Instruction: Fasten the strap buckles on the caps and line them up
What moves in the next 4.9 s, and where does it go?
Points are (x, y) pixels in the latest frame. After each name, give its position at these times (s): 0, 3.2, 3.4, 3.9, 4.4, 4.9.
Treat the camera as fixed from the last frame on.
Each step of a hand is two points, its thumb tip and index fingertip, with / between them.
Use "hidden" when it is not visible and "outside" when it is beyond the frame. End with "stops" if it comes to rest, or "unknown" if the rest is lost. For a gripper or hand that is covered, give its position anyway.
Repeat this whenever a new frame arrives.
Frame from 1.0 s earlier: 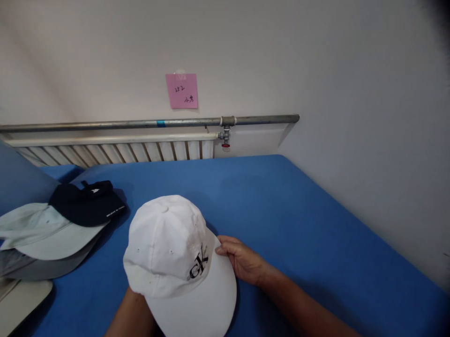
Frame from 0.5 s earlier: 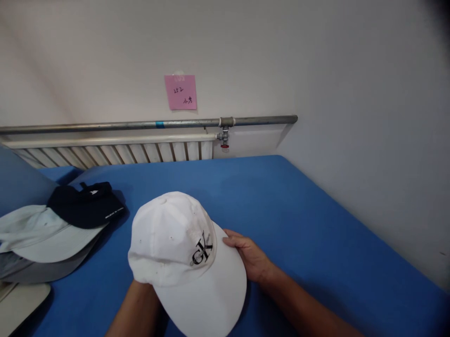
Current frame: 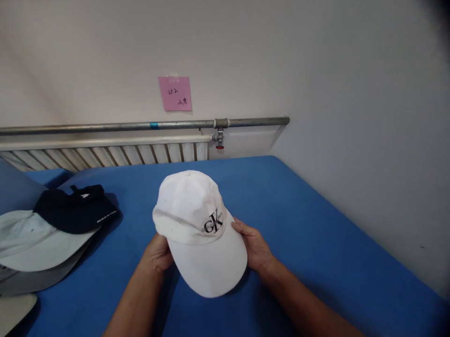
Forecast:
white CK cap: (200, 230) (284, 164) stops
dark navy cap: (77, 209) (77, 209) (77, 209) (60, 209) (169, 170) (222, 229)
left hand: (185, 217)/(190, 213) (199, 223)/(198, 219) (174, 212)/(173, 209) (95, 216)/(98, 216) (154, 208)/(154, 204) (175, 216)/(173, 217)
right hand: (230, 226)/(222, 217) (287, 200)/(287, 196) (257, 213)/(254, 212) (241, 223)/(237, 223) (245, 223)/(240, 218) (250, 220)/(250, 205)

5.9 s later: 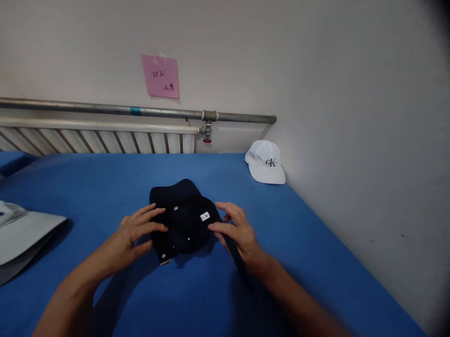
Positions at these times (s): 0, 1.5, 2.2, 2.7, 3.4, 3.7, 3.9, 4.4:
dark navy cap: (183, 219) (183, 229) (185, 230) stops
left hand: (153, 237)/(168, 230) (171, 242)/(175, 238) (174, 244)/(177, 247) (178, 244)/(177, 251) (179, 245)/(178, 253) (180, 245)/(179, 252) (183, 246)/(181, 253) (183, 246)/(182, 254)
right hand: (221, 231)/(210, 226) (197, 240)/(192, 245) (192, 251)/(187, 259) stops

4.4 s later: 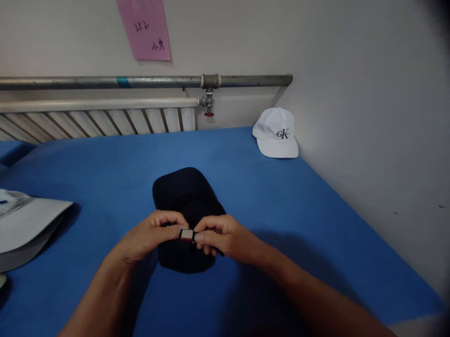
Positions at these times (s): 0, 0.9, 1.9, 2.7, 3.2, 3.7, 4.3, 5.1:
left hand: (188, 228)/(187, 235) (195, 233)/(184, 242) (187, 221)/(188, 236) (191, 262)/(189, 250) (194, 243)/(189, 249) (179, 238)/(185, 232) (188, 255)/(181, 244) (189, 231)/(195, 223)
right hand: (197, 235)/(193, 242) (200, 243)/(197, 247) (199, 245)/(192, 238) (194, 255)/(195, 254) (198, 248)/(198, 249) (206, 226)/(202, 219) (196, 244)/(190, 238) (200, 233)/(195, 234)

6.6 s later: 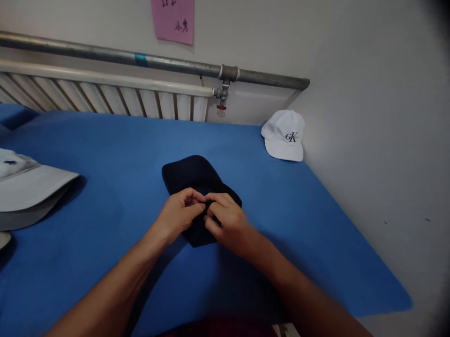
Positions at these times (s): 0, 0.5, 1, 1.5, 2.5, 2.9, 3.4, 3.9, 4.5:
dark navy cap: (200, 193) (200, 194) (199, 194) (200, 193) (202, 195) (204, 194) (207, 199) (203, 197) (206, 205)
left hand: (207, 205)/(206, 202) (205, 201)/(203, 200) (204, 203)/(202, 200) (204, 201)/(202, 199) (207, 210)/(203, 205) (207, 213)/(207, 206) (206, 212)/(205, 205) (211, 219)/(204, 230) (204, 215)/(205, 224)
right hand: (209, 213)/(206, 221) (214, 211)/(211, 212) (210, 212)/(210, 211) (215, 211)/(212, 209) (224, 204)/(219, 197) (233, 209)/(224, 204) (240, 203)/(235, 204) (237, 203)/(230, 206) (235, 201)/(232, 199)

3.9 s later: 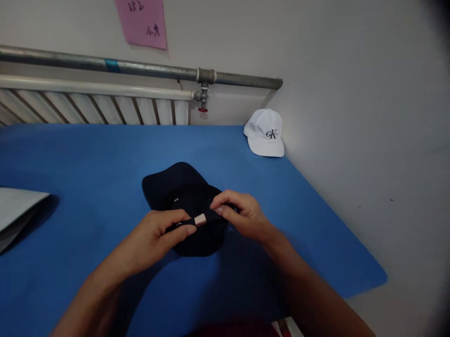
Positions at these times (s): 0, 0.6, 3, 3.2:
dark navy cap: (186, 204) (189, 212) (147, 223) (152, 222)
right hand: (220, 206)/(213, 209) (219, 203)/(216, 202) (200, 234)/(189, 220) (200, 232)/(189, 223)

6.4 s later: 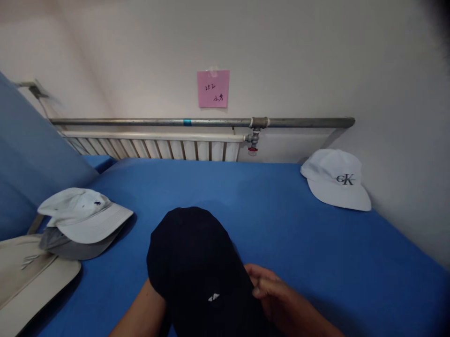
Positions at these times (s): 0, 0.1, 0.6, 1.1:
dark navy cap: (202, 278) (201, 278) (203, 276) (236, 250)
right hand: (256, 295)/(242, 277) (257, 296)/(242, 278) (264, 296)/(244, 270) (282, 270)/(265, 246)

